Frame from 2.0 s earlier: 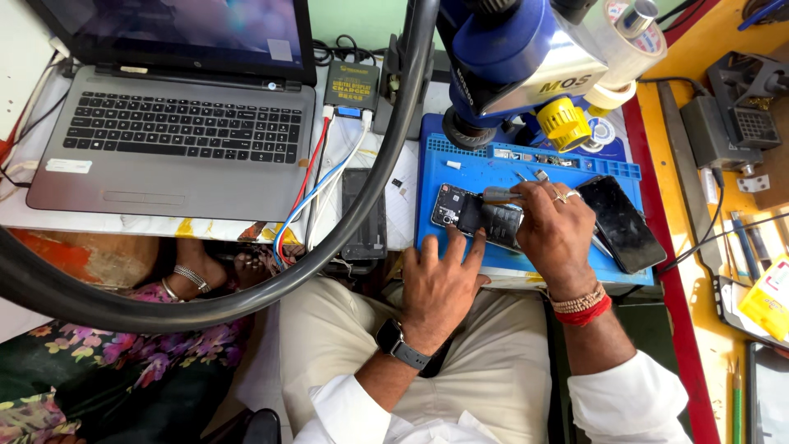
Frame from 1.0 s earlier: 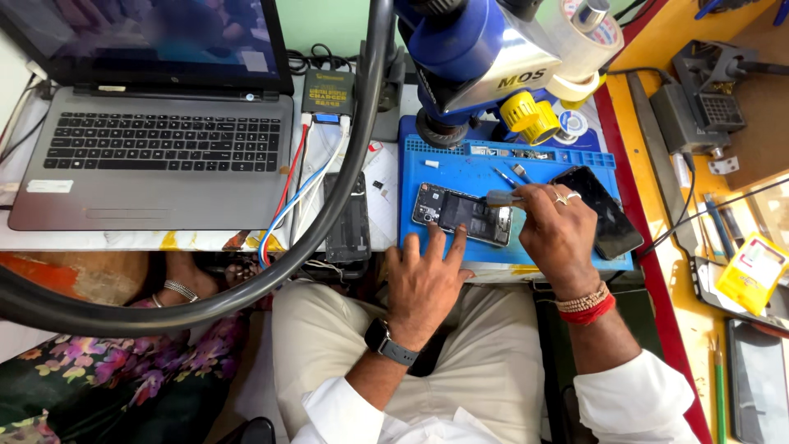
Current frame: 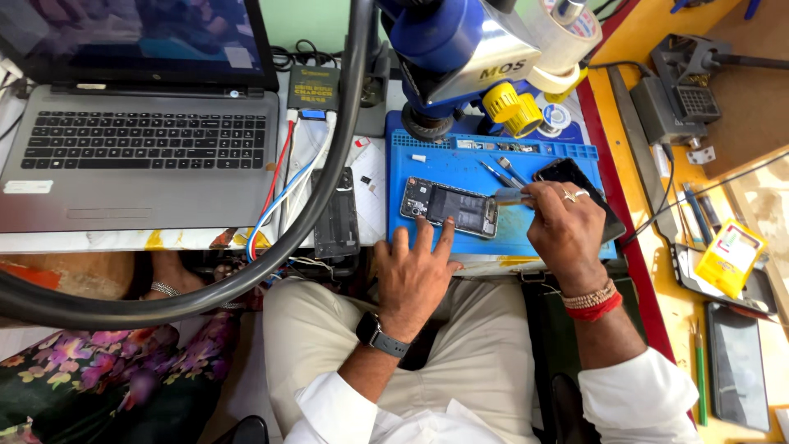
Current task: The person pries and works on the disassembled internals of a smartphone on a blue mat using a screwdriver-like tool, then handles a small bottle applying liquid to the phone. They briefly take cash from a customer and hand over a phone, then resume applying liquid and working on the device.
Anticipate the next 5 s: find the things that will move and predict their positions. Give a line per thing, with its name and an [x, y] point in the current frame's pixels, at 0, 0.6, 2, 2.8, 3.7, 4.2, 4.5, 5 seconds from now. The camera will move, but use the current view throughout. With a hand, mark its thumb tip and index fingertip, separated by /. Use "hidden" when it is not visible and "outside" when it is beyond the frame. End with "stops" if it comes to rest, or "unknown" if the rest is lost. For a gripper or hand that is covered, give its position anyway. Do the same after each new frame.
small glue tube with yellow band: [517, 195] [525, 203] [516, 236] [513, 250] [520, 208] [465, 219] [439, 208] [430, 204]
left hand: [458, 265]/[450, 220] [467, 266]/[449, 222] [474, 241]/[452, 238] [473, 241]/[451, 236] [471, 240]/[448, 236] [410, 252]/[395, 234] [397, 239]/[372, 206] [405, 245]/[384, 224]
right hand: [536, 196]/[527, 192] [544, 204]/[534, 199] [541, 242]/[528, 236] [544, 256]/[528, 247] [543, 209]/[537, 205] [480, 217]/[479, 209] [455, 204]/[454, 199] [444, 199]/[446, 198]

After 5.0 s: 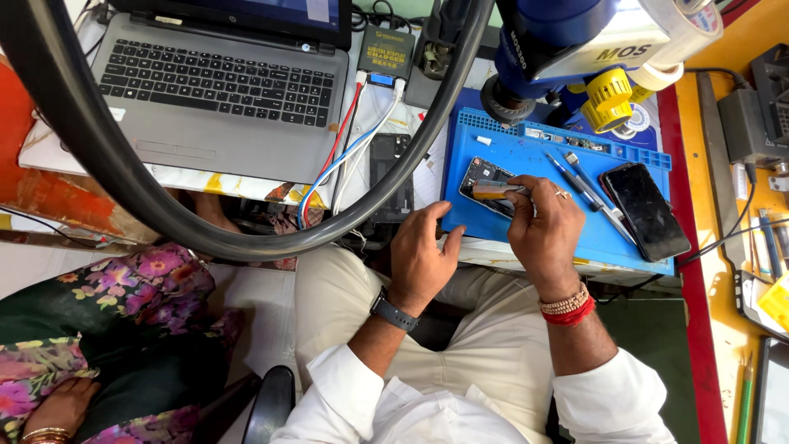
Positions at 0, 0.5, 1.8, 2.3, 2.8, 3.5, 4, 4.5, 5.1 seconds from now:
small glue tube with yellow band: [498, 190] [494, 194] [508, 202] [519, 207] [530, 214] [544, 220] [560, 227] [572, 234] [584, 239]
left hand: [462, 227]/[447, 203] [457, 227]/[445, 200] [453, 188]/[478, 144] [454, 188]/[480, 146] [455, 189]/[478, 147] [455, 190]/[476, 144] [457, 193]/[479, 142] stops
right hand: [513, 187]/[517, 186] [511, 193]/[511, 192] [525, 201]/[521, 195] [538, 203]/[532, 198] [551, 208]/[543, 207] [563, 213]/[558, 212] [583, 222]/[574, 220] [596, 231]/[591, 227] [611, 237]/[603, 232]

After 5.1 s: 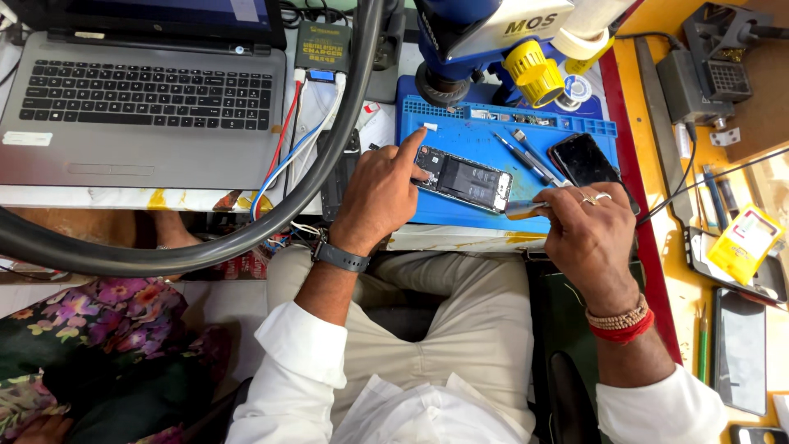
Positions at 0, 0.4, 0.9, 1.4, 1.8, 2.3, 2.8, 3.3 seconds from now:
small glue tube with yellow band: [526, 210] [535, 206] [494, 249] [380, 304] [346, 305] [335, 292] [350, 312] [359, 317]
small white piece: [430, 126] [430, 126] [430, 126] [430, 126] [430, 126] [408, 193] [382, 270] [385, 276]
left hand: [406, 181]/[421, 128] [406, 184]/[425, 131] [451, 293]/[441, 256] [382, 316]/[373, 290] [354, 309]/[342, 278] [345, 296]/[336, 268] [362, 320]/[354, 284] [370, 330]/[362, 294]
right hand: [551, 204]/[541, 200] [563, 200]/[553, 200] [516, 244]/[505, 245] [424, 300]/[407, 292] [440, 148]/[441, 135] [420, 138]/[420, 135] [372, 278]/[373, 266] [378, 288]/[378, 275]

